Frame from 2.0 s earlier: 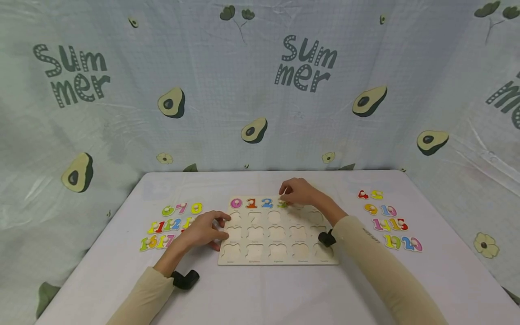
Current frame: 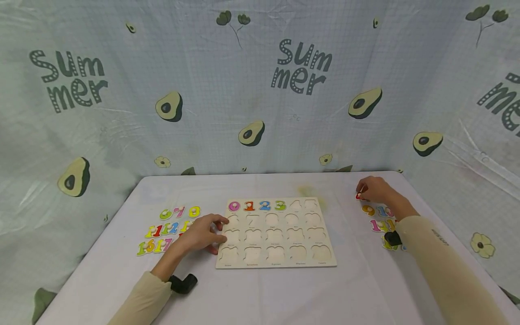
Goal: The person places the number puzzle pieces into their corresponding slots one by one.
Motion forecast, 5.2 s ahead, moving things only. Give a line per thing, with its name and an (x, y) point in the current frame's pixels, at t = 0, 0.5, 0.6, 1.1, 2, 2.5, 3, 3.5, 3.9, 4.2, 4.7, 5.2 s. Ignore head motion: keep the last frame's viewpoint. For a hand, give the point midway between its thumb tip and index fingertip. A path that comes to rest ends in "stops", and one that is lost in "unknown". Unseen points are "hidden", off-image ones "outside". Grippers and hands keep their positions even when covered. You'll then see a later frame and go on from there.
red number 4 puzzle piece: (360, 196) (359, 196) (359, 196) (358, 193) (328, 192) (315, 198) (305, 203) (301, 206) (298, 207) stops
right hand: (356, 196) (356, 197) (356, 197) (353, 193) (325, 192) (310, 198) (300, 203) (295, 206) (292, 207) stops

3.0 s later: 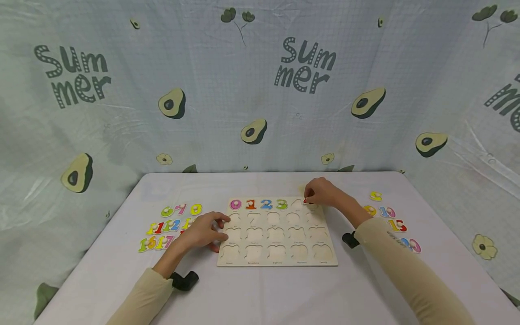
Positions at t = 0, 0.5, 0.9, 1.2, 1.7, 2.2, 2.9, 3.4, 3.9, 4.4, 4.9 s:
red number 4 puzzle piece: (307, 201) (303, 204) (300, 205) stops
right hand: (302, 201) (297, 204) (294, 204) (292, 204) (290, 204) (291, 205) (301, 199) (343, 184) (370, 191) stops

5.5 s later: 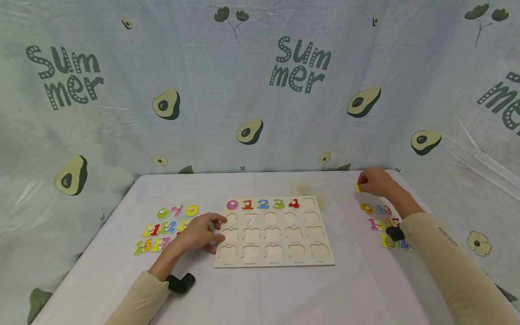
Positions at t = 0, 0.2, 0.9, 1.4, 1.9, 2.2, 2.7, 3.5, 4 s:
yellow number 5 puzzle piece: (359, 188) (350, 188) (323, 195) (313, 201) (310, 203) stops
right hand: (355, 187) (346, 188) (320, 194) (309, 200) (307, 202) (306, 202) (304, 202) stops

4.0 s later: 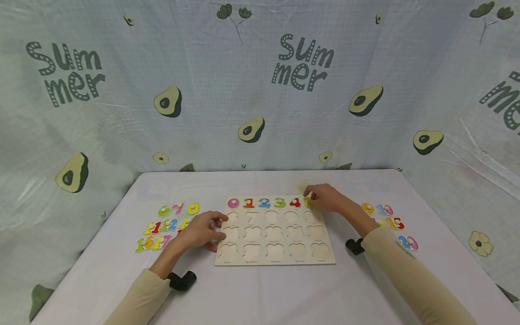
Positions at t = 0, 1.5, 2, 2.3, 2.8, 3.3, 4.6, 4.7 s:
green number 6 puzzle piece: (164, 211) (164, 211) (164, 211) (164, 211) (165, 211) (165, 208) (212, 207) (215, 209)
left hand: (224, 229) (171, 203) (161, 201) (163, 209) (162, 211) (162, 207) (208, 206) (211, 208)
right hand: (303, 201) (319, 240) stops

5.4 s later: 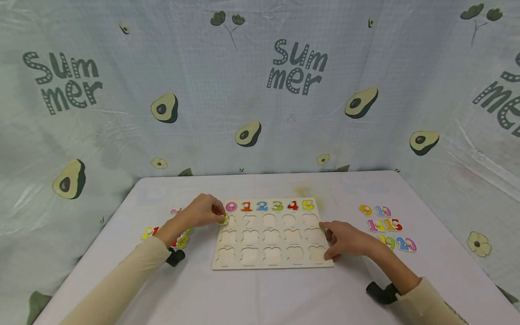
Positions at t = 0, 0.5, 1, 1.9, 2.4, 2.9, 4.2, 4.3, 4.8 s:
left hand: (221, 219) (222, 220) (225, 221) (228, 222) (224, 218) (193, 200) (177, 212) stops

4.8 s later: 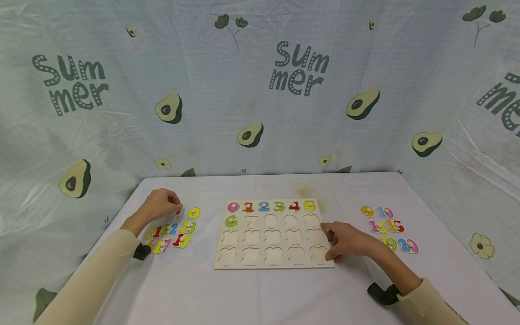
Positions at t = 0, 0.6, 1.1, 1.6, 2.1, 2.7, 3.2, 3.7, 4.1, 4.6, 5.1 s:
pink number 7 puzzle piece: (179, 209) (190, 206) (206, 207) (222, 210) (234, 216) (243, 218) (246, 222) (250, 223) stops
left hand: (178, 207) (189, 204) (205, 204) (221, 208) (234, 212) (242, 217) (245, 219) (249, 220) stops

